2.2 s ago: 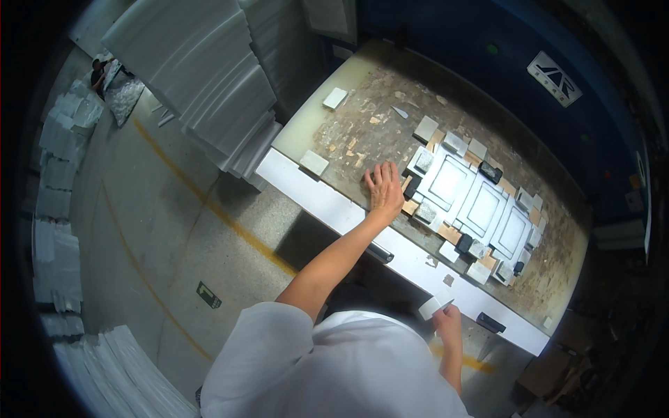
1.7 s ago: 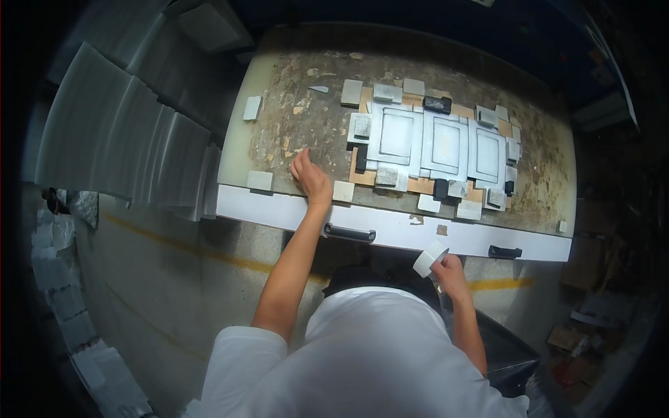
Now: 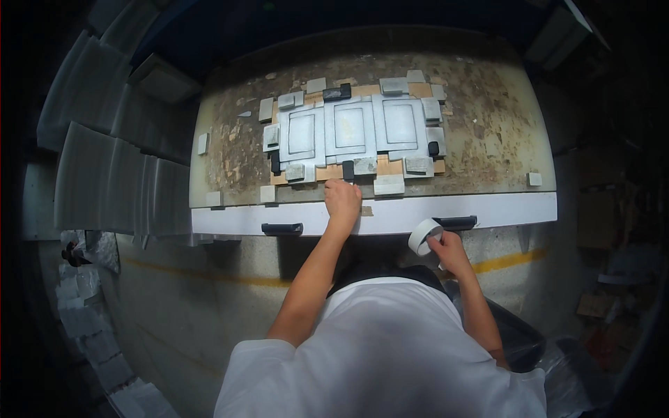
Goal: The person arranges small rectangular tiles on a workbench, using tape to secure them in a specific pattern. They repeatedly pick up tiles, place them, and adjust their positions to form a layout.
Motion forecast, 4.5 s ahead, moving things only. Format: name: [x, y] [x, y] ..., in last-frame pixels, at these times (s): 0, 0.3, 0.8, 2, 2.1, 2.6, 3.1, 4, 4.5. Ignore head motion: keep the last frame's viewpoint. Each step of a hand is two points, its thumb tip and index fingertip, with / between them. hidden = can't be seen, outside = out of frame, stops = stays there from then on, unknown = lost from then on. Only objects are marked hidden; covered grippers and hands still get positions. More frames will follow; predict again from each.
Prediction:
white tape roll: [424, 236] [427, 236] [407, 227] [430, 209] [430, 209] [426, 208] [419, 214] [283, 205] [184, 190]
small white rectangular tile: hidden [341, 184] [317, 208] [339, 187] [340, 187] [338, 186] [334, 189] stops
left hand: [356, 185]/[337, 185] [349, 186]/[335, 188] [302, 203]/[331, 195] [350, 187]/[329, 187] [350, 187]/[330, 187] [341, 183]/[325, 191] [338, 184]/[322, 187] [276, 220]/[267, 202] [181, 192]/[185, 191]
right hand: [429, 238]/[428, 240] [432, 239]/[432, 240] [410, 228]/[413, 232] [431, 213]/[434, 221] [431, 214]/[433, 222] [427, 213]/[431, 221] [422, 217]/[422, 222] [288, 205]/[286, 207] [201, 207]/[208, 218]

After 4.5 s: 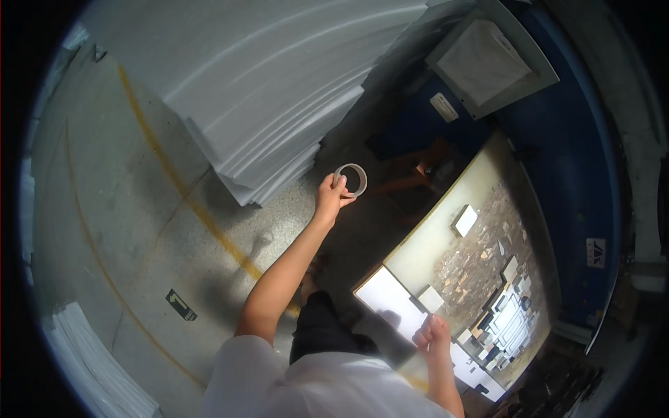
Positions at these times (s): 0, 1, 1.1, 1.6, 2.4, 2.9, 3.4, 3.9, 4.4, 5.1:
left hand: [344, 177]/[346, 179] [413, 147]/[412, 140] [445, 193]/[447, 186] outside outside outside outside outside [513, 412]/[515, 410] [520, 389]/[521, 385]
right hand: [435, 315]/[432, 333] [438, 378]/[433, 380] [440, 381]/[433, 384] [453, 408]/[456, 403] [470, 417]/[473, 415] outside outside outside [507, 417]/[508, 417] [519, 394]/[520, 393]

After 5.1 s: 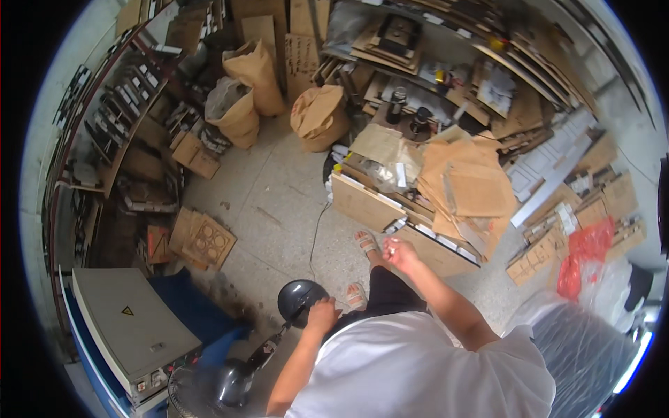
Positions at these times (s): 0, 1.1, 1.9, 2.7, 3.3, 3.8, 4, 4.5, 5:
long white foam strip with handwriting: [87, 350] [87, 350] [87, 350] [87, 350] [87, 350] [87, 350] [87, 350] [87, 350] [123, 388]
left hand: [340, 311]/[333, 302] [352, 276]/[346, 275] [378, 371]/[382, 372] [349, 409]/[354, 407] outside outside outside outside outside
right hand: [390, 239]/[386, 239] [385, 174]/[388, 173] [334, 340]/[343, 335] [265, 381]/[269, 383] [202, 341]/[205, 340] [206, 334]/[205, 339] [205, 336]/[202, 339] [191, 347]/[189, 346] [185, 408]/[184, 405]

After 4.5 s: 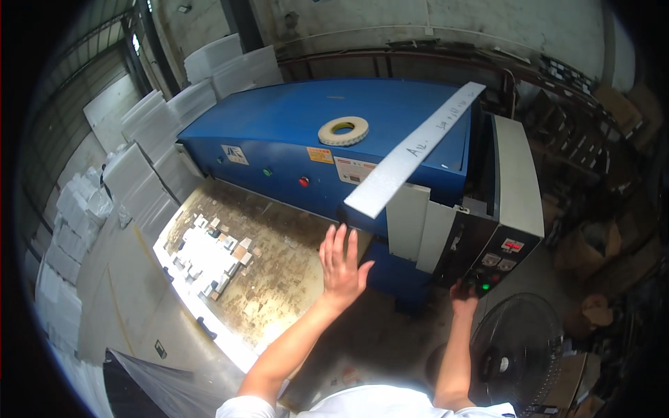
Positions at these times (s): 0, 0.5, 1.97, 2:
long white foam strip with handwriting: [418, 147] [414, 170] hidden hidden
left hand: [369, 264]/[355, 233] [369, 263]/[362, 250] unknown
right hand: [473, 284]/[470, 279] [429, 287]/[417, 280] unknown

